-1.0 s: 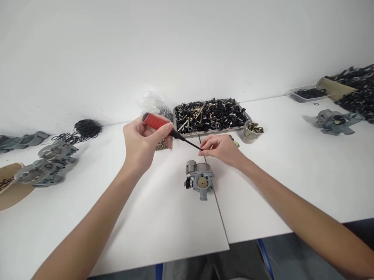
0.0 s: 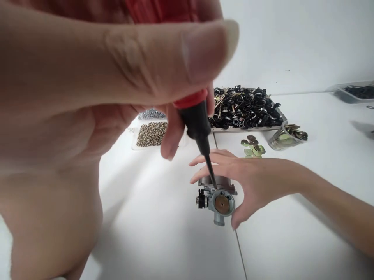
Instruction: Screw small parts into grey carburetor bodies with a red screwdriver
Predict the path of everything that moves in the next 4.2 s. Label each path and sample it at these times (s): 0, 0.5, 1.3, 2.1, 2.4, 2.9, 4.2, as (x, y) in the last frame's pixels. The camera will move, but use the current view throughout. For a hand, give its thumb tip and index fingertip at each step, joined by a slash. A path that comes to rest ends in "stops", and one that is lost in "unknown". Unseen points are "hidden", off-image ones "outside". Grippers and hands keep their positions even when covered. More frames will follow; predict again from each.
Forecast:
right hand: (238, 229)/(194, 183) (226, 223)/(197, 197) (225, 221)/(199, 201) (224, 222)/(200, 205) (238, 228)/(199, 189) unknown

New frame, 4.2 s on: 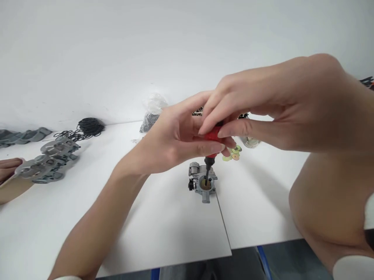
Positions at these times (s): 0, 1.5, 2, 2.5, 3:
red screwdriver: (212, 149) (213, 152) (215, 155) (213, 155) (215, 158)
left hand: (230, 155)/(239, 125) (233, 145)/(236, 128) (234, 157)/(250, 132) (230, 153)/(250, 122) (227, 153)/(242, 129)
right hand: (209, 136)/(204, 138) (195, 170)/(192, 165) stops

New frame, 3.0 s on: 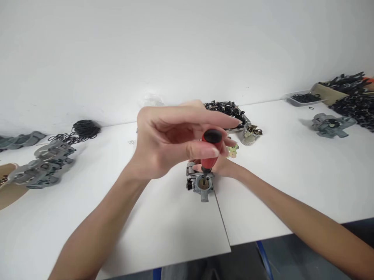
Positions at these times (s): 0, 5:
grey carburetor body: (201, 182) (246, 173)
right hand: (194, 169)/(190, 163) (260, 177)/(248, 171)

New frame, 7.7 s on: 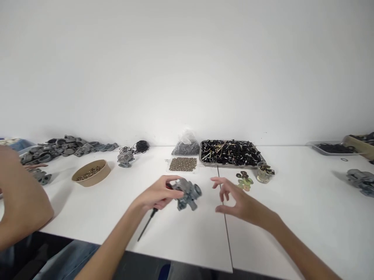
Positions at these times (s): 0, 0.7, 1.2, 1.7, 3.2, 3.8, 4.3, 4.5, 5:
red screwdriver: (154, 212) (201, 192) (198, 196) stops
grey carburetor body: (187, 194) (217, 196) (212, 191) stops
brass shaft with black lever: hidden hidden hidden (210, 155) (211, 159) (195, 168) (196, 168) (196, 166) (191, 177)
left hand: (184, 192)/(184, 185) (206, 178)/(200, 173) (202, 182)/(205, 179) (197, 175)/(200, 173) (190, 161)/(188, 161) (191, 161)/(188, 161) (196, 167)/(196, 164) (196, 170)/(197, 163) (193, 177)/(191, 177)
right hand: (220, 205)/(214, 182) (215, 200)/(217, 193) (213, 158)/(215, 161) (211, 156)/(211, 155) (216, 159)/(211, 158) (197, 169)/(196, 167) (195, 164)/(197, 159) (197, 161)/(199, 158) (207, 174)/(202, 182)

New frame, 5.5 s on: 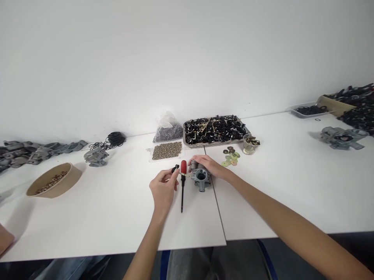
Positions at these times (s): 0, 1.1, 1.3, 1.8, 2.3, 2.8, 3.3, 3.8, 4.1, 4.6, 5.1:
red screwdriver: (183, 182) (183, 182) (183, 180) (172, 173) (155, 148) (157, 148) (154, 147) (154, 147) (153, 147) (163, 148) (167, 149)
brass shaft with black lever: (178, 170) (192, 177) stops
small brass disc: hidden hidden hidden hidden (225, 158) (210, 157) (204, 167) (201, 175) (203, 178) stops
left hand: (180, 169)/(177, 172) (181, 169)/(182, 168) (185, 160)/(182, 157) (171, 151)/(168, 160) (150, 141)/(150, 144) (152, 142)/(152, 146) (149, 141)/(150, 145) (148, 141)/(150, 145) (147, 141)/(149, 144) (154, 139)/(158, 143) (157, 140)/(162, 143)
right hand: (193, 156)/(188, 166) (195, 153)/(191, 163) (209, 152)/(210, 157) (219, 160)/(221, 159) (223, 164)/(225, 162) (208, 155)/(209, 154) (202, 166)/(203, 166) (199, 174)/(199, 174) (200, 173)/(197, 171) (197, 161)/(197, 156) (195, 165)/(196, 164)

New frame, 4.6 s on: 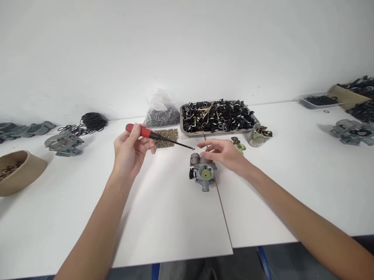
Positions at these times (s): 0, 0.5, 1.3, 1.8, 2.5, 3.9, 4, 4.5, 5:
red screwdriver: (154, 135) (160, 137) (163, 138) (200, 119) (195, 126) (208, 139) (209, 137) (217, 143) (214, 145)
grey carburetor body: (203, 171) (203, 171) (203, 171) (203, 171) (203, 172) (204, 178) (203, 174) (203, 174) (211, 177)
left hand: (141, 124)/(147, 129) (146, 124)/(153, 130) (153, 124)/(156, 131) (209, 116)/(213, 115) (208, 113)/(209, 118) (231, 142)/(250, 114) (227, 131)/(249, 105) (225, 135)/(254, 116) (227, 139)/(246, 116)
right hand: (200, 154)/(198, 147) (197, 159)/(197, 158) (201, 160)/(202, 161) (209, 162)/(210, 162) (209, 171)/(203, 166) (206, 168)/(201, 164) (205, 169)/(200, 164) (207, 167)/(201, 161) (232, 100)/(220, 109)

